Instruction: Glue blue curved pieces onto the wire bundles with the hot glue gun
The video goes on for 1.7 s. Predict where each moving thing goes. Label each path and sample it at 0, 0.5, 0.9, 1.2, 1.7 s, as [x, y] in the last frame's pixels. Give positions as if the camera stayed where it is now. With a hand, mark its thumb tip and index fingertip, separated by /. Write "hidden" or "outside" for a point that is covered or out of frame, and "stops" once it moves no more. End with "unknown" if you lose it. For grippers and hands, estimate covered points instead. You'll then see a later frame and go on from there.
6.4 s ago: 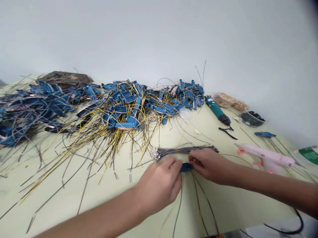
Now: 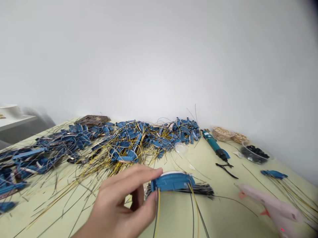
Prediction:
blue curved sign piece with wires: [173, 181] [172, 182] [173, 191] [175, 199] [177, 204]
left hand: [152, 188]/[169, 174] [153, 186]/[164, 174] [156, 196]/[161, 187] [158, 202]/[165, 191] [157, 205]/[165, 194]

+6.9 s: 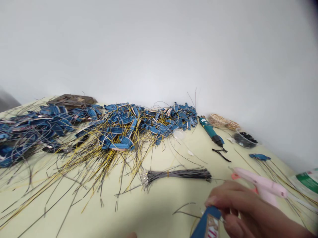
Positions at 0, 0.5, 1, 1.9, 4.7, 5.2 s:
blue curved sign piece with wires: hidden [191, 216] [174, 195] [169, 187] [175, 190] [176, 190]
pink hot glue gun: [263, 185] [263, 185] [263, 185] [263, 185] hidden [258, 205]

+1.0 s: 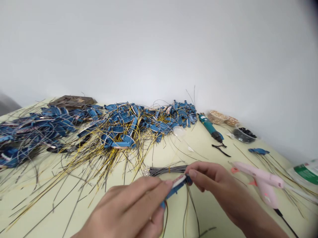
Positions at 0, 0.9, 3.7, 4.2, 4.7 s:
blue curved sign piece with wires: [175, 186] [170, 180] [177, 184] stops
pink hot glue gun: [261, 179] [261, 179] hidden [256, 195] hidden
left hand: [152, 202]/[171, 189] [158, 188]/[172, 176] [167, 191]/[176, 184] [166, 191]/[174, 184] [165, 190]/[173, 184]
right hand: [185, 171]/[185, 183] [179, 173]/[185, 188] unknown

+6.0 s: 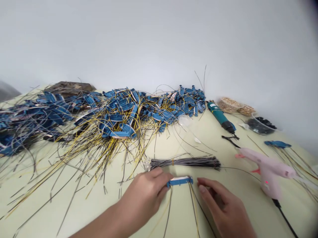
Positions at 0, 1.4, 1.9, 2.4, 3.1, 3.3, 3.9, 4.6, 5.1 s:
blue curved sign piece with wires: [180, 180] hidden hidden hidden [196, 200] [197, 203] [197, 207] [198, 210] [198, 210]

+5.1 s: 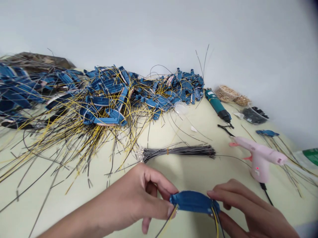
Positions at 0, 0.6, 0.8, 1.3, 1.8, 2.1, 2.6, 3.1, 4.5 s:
blue curved sign piece with wires: [194, 202] [194, 203] [195, 204] [194, 201] [179, 177] [176, 176] [176, 173] [176, 176] [176, 178]
pink hot glue gun: [261, 155] [261, 155] [261, 155] [261, 155] [261, 155] [262, 155] [266, 193] [233, 193] [232, 205]
left hand: [178, 217]/[180, 205] [180, 218]/[181, 206] [179, 218]/[181, 204] [179, 214]/[179, 202] [166, 188]/[172, 185] [165, 185]/[170, 180] [168, 181]/[171, 177] [169, 183]/[175, 177] [169, 186]/[178, 181]
right hand: [215, 208]/[210, 197] [214, 208]/[210, 198] [215, 210]/[210, 200] [212, 209]/[206, 189] [257, 173]/[269, 169] [243, 156]/[249, 166] [243, 196]/[235, 185] [222, 195]/[232, 198] [234, 207]/[232, 210]

